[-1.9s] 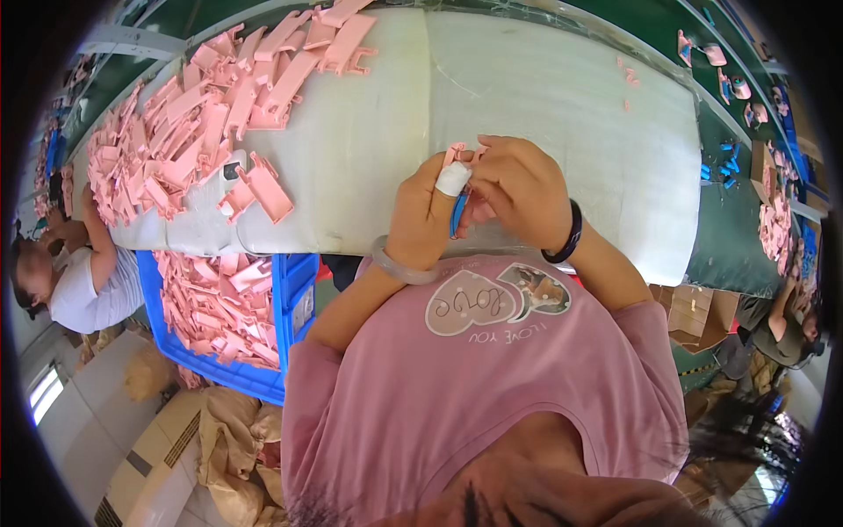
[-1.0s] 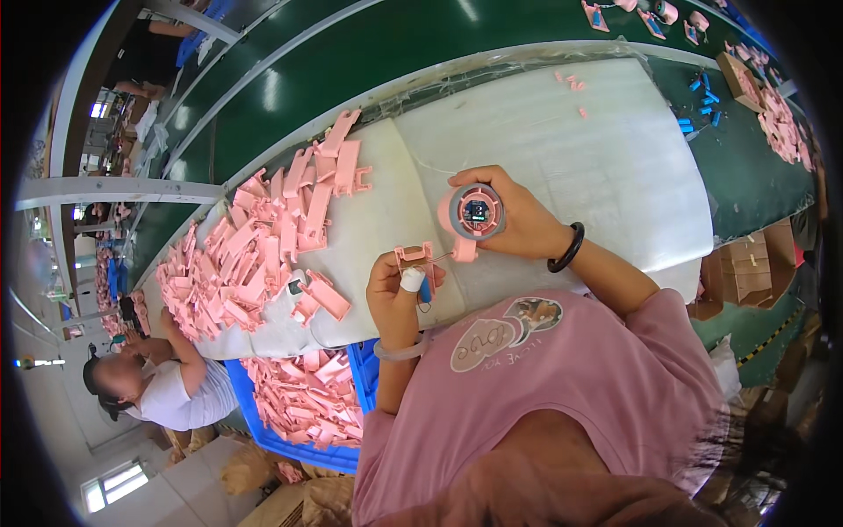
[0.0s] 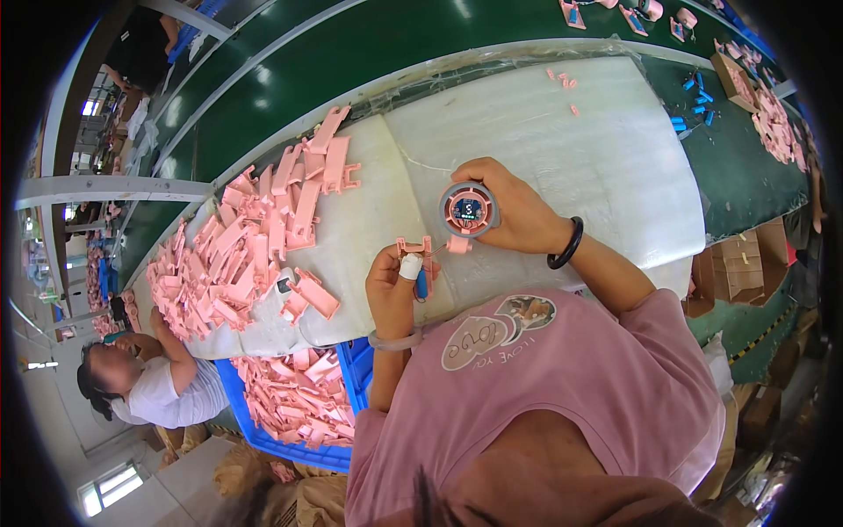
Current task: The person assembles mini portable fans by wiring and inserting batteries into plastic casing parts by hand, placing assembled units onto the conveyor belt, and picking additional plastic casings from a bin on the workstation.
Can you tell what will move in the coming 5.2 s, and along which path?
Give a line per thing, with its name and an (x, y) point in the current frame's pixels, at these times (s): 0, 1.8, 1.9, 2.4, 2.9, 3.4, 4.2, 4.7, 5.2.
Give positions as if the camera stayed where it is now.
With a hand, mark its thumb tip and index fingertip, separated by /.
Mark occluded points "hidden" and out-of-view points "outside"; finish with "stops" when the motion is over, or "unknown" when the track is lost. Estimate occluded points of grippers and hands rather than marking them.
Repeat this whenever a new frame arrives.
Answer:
pink mini fan with wired battery handle: (450, 233) (255, 106) stops
pink mini fan with wired battery handle: (586, 8) (561, 4) (561, 3) (456, 147) (421, 230) (422, 233) (433, 240) stops
left hand: (413, 254)/(416, 248) (376, 127)/(386, 116) (377, 127)/(387, 116) (447, 152)/(446, 132) (414, 202)/(417, 186) (441, 238)/(439, 194) (450, 249)/(452, 206) (462, 232)/(455, 204) (462, 233)/(457, 205)
right hand: (467, 231)/(460, 180) (554, 11)/(553, 9) (551, 9)/(549, 6) (466, 124)/(453, 106) (470, 200)/(462, 188) (466, 213)/(458, 210) (468, 219)/(462, 215) stops

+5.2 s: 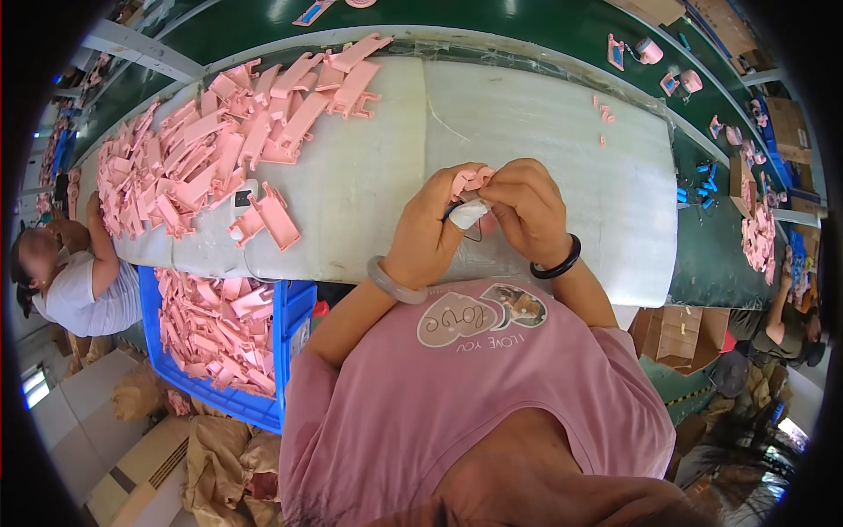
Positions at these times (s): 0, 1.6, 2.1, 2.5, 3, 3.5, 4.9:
pink mini fan with wired battery handle: (473, 198) (507, 91) outside outside outside stops
pink mini fan with wired battery handle: (636, 53) (636, 53) (636, 53) (597, 29) (535, 83) (495, 163) (498, 175)
left hand: (475, 204)/(479, 175) (459, 98)/(455, 99) outside (446, 0)/outside (492, 94)/(490, 66) (460, 154)/(467, 129) (470, 195)/(492, 158)
right hand: (486, 199)/(487, 190) (494, 121)/(523, 52) (546, 13)/outside (584, 38)/(585, 39) (523, 83)/(515, 71) (506, 156)/(500, 139) (496, 182)/(499, 172)

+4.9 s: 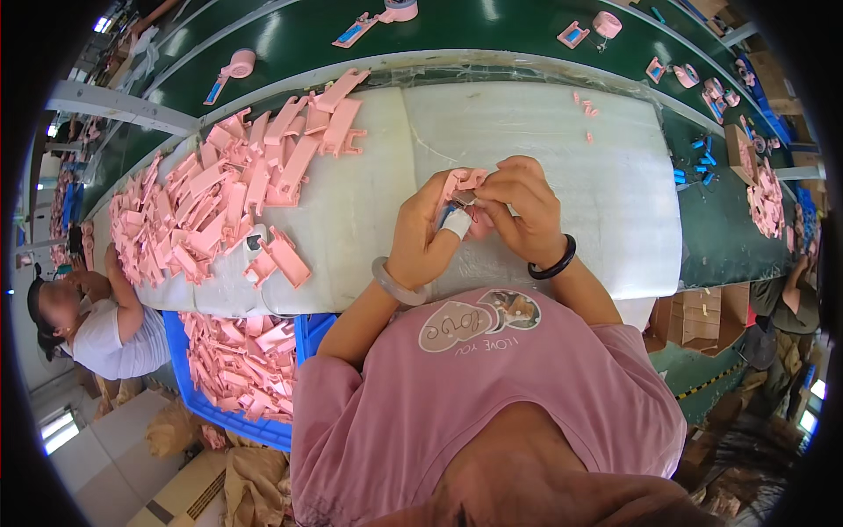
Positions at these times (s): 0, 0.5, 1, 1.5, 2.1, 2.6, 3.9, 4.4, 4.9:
pink mini fan with wired battery handle: (469, 203) (464, 206) (470, 188) (483, 140) (467, 42) (431, 12) (380, 12) stops
pink mini fan with wired battery handle: (594, 29) (594, 29) (594, 29) (594, 29) (594, 29) (547, 12) (500, 195) (463, 202) (460, 202)
left hand: (459, 218)/(475, 179) (468, 205)/(475, 177) (459, 187)/(461, 171) (433, 153)/(432, 151) (426, 55)/(420, 52) (406, 24)/(398, 24) (444, 164)/(455, 143) (444, 180)/(453, 165) (447, 198)/(464, 172)
right hand: (482, 202)/(482, 192) (481, 203)/(481, 195) (480, 198)/(484, 154) (482, 162)/(497, 102) (463, 63)/(482, 29) (541, 28)/(542, 23) (491, 165)/(482, 182) (487, 181)/(478, 158) (482, 197)/(477, 188)

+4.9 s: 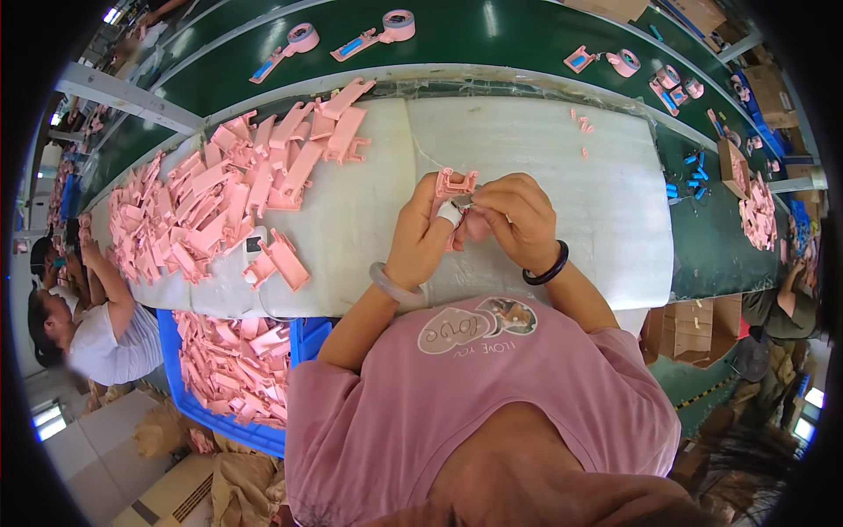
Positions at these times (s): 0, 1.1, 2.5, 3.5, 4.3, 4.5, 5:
pink mini fan with wired battery handle: (464, 208) (465, 212) (471, 217) (469, 176) (414, 33) (381, 44) (368, 39)
pink mini fan with wired battery handle: (607, 61) (607, 61) (607, 61) (607, 61) (530, 48) (537, 48) (524, 164)
left hand: (448, 207)/(465, 182) (466, 219)/(478, 191) (470, 226)/(478, 199) (435, 156)/(439, 154) (381, 20)/(382, 30) (351, 32)/(344, 40) (472, 202)/(485, 153)
right hand: (481, 207)/(478, 198) (481, 211)/(480, 206) (484, 220)/(484, 212) (507, 143)/(508, 133) (537, 54)/(534, 49) (535, 60)/(537, 58) (508, 161)/(509, 156)

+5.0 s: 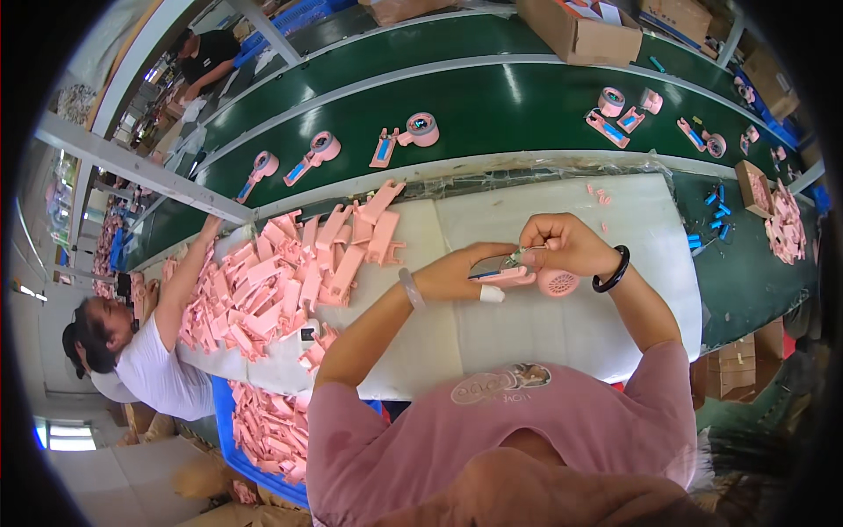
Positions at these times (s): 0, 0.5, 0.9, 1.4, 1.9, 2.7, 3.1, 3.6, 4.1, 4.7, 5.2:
pink mini fan with wired battery handle: (407, 137) (407, 137) (407, 137) (407, 137) (407, 137) (407, 137) (407, 137) (407, 137) (407, 137) (315, 162) (330, 155)
pink mini fan with wired battery handle: (531, 274) (492, 293) (461, 303) (470, 317) (479, 315) (482, 319) (482, 320) (475, 296) (451, 273) (437, 268) hidden
left hand: (499, 295)/(510, 245) (482, 306)/(479, 272) (474, 298)/(463, 273) (465, 301)/(469, 272) (479, 321)/(485, 290) (486, 316)/(490, 295) (481, 306)/(490, 295) (474, 285)/(475, 275) (439, 260)/(441, 254) (435, 244)/(444, 248) (472, 271)/(472, 253)
right hand: (527, 258)/(528, 251) (516, 289)/(505, 280) (505, 293)/(496, 282) (502, 301)/(497, 294) (503, 308)/(496, 303) (499, 307)/(497, 304) (499, 311)/(497, 307) (494, 287)/(491, 282) (483, 300)/(477, 241) (334, 155)/(331, 148) (323, 160)/(321, 150)

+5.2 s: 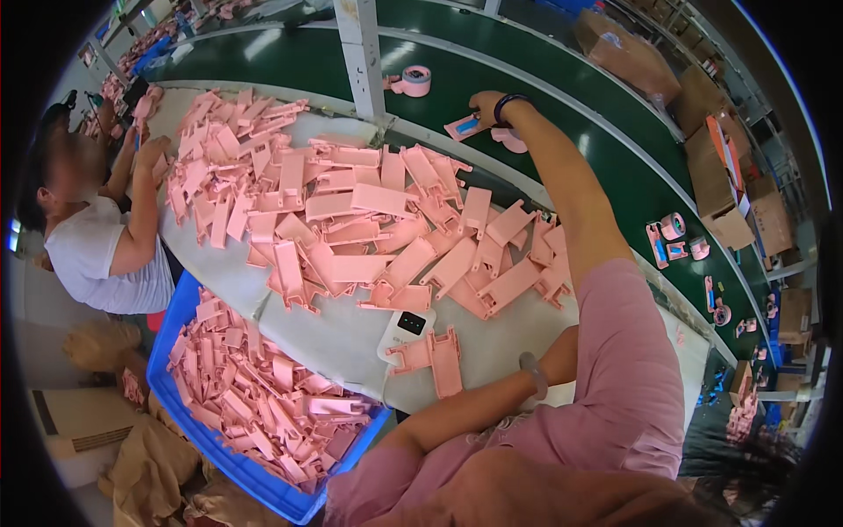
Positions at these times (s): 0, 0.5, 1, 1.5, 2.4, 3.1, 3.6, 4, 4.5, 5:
pink mini fan with wired battery handle: (491, 130) (482, 131) (473, 129) (466, 128) (457, 124) (448, 111) stops
pink mini fan with wired battery handle: hidden hidden hidden hidden (594, 369) (589, 342) (604, 329) (527, 156) (543, 90) (543, 90)
pink mini fan with wired battery handle: (666, 233) (666, 233) (666, 233) (666, 233) (666, 233) (666, 233) (666, 233) (666, 233) (554, 164) (566, 236)
left hand: (603, 352)/(607, 336) (602, 353)/(608, 335) (604, 355)/(609, 337) (604, 357)/(608, 339) (600, 352)/(599, 345) (572, 301)/(579, 301) (599, 284)/(588, 287) (518, 107)/(523, 118) (570, 176)/(553, 161) (617, 255)/(626, 248)
right hand: (477, 127)/(478, 115) (468, 133)/(472, 126) (462, 131)/(470, 126) (455, 131)/(465, 125) (479, 122)/(476, 94) (631, 352)/(631, 347) (621, 365)/(625, 361) (622, 372)/(628, 369) (624, 366)/(629, 363) (632, 365)/(646, 350)

